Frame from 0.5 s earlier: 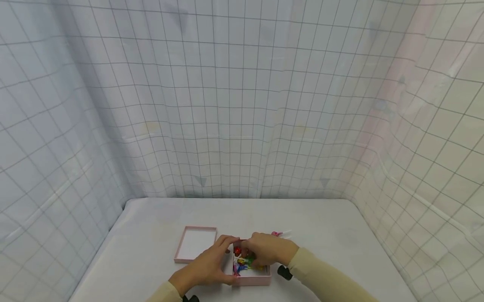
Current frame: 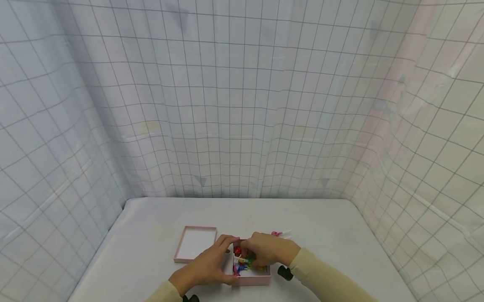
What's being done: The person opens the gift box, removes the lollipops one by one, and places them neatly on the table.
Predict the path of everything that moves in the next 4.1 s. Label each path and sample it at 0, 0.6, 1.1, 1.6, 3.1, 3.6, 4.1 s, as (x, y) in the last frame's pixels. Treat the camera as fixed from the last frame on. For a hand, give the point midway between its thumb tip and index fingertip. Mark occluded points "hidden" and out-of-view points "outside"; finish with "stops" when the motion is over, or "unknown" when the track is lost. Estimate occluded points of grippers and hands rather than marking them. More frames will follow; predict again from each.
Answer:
green lollipop: (250, 260) (252, 258) (256, 253) (259, 248) (276, 239) (278, 242) (281, 246)
right hand: (240, 263) (243, 259) (248, 255) (250, 249) (266, 241) (269, 243) (270, 247)

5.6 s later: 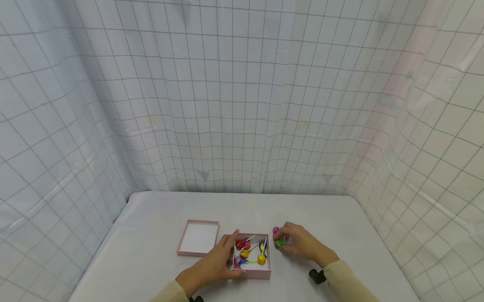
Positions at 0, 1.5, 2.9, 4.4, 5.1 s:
right hand: (270, 244) (250, 244) (237, 256) (237, 257) (239, 251)

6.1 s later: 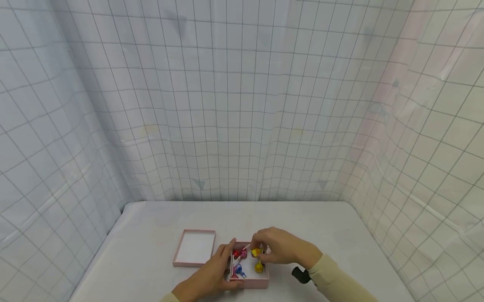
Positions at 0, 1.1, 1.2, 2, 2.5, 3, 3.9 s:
yellow-orange lollipop: (256, 253) (272, 251) (273, 251) (277, 254) (278, 256) (279, 259) (278, 261)
right hand: (247, 254) (263, 252) (263, 253) (267, 256) (269, 257) (269, 260) (269, 261)

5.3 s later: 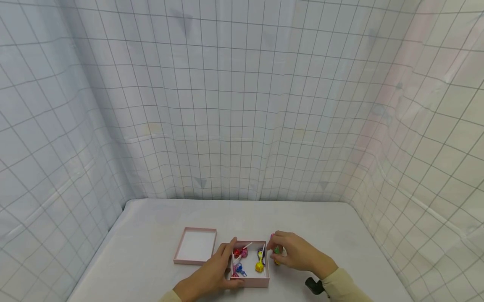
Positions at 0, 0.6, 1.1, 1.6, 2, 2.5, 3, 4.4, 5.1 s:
blue lollipop: (239, 268) (239, 268) (239, 268) (239, 268) (239, 268) (238, 270) (238, 269) (243, 262) (261, 243)
right hand: (262, 254) (251, 253) (242, 259) (236, 264) (233, 267) (231, 266) (231, 267) (237, 260) (254, 243)

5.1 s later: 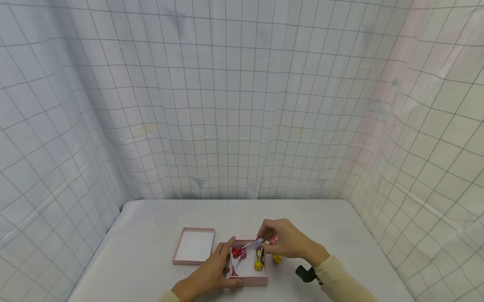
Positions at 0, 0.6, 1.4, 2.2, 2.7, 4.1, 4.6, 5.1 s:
blue lollipop: (259, 242) (276, 254) (279, 267) stops
right hand: (253, 242) (267, 255) (268, 268) (269, 264) (260, 257) (228, 270) stops

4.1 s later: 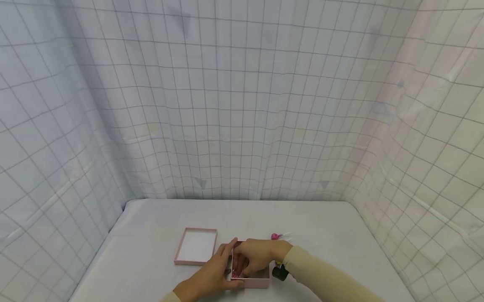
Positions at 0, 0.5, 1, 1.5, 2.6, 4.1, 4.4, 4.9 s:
pink lollipop: hidden (235, 272) (238, 270) (240, 268) (260, 247) (298, 230) (297, 233) (296, 235)
right hand: (231, 271) (230, 270) (229, 270) (233, 266) (253, 246) (288, 230) stops

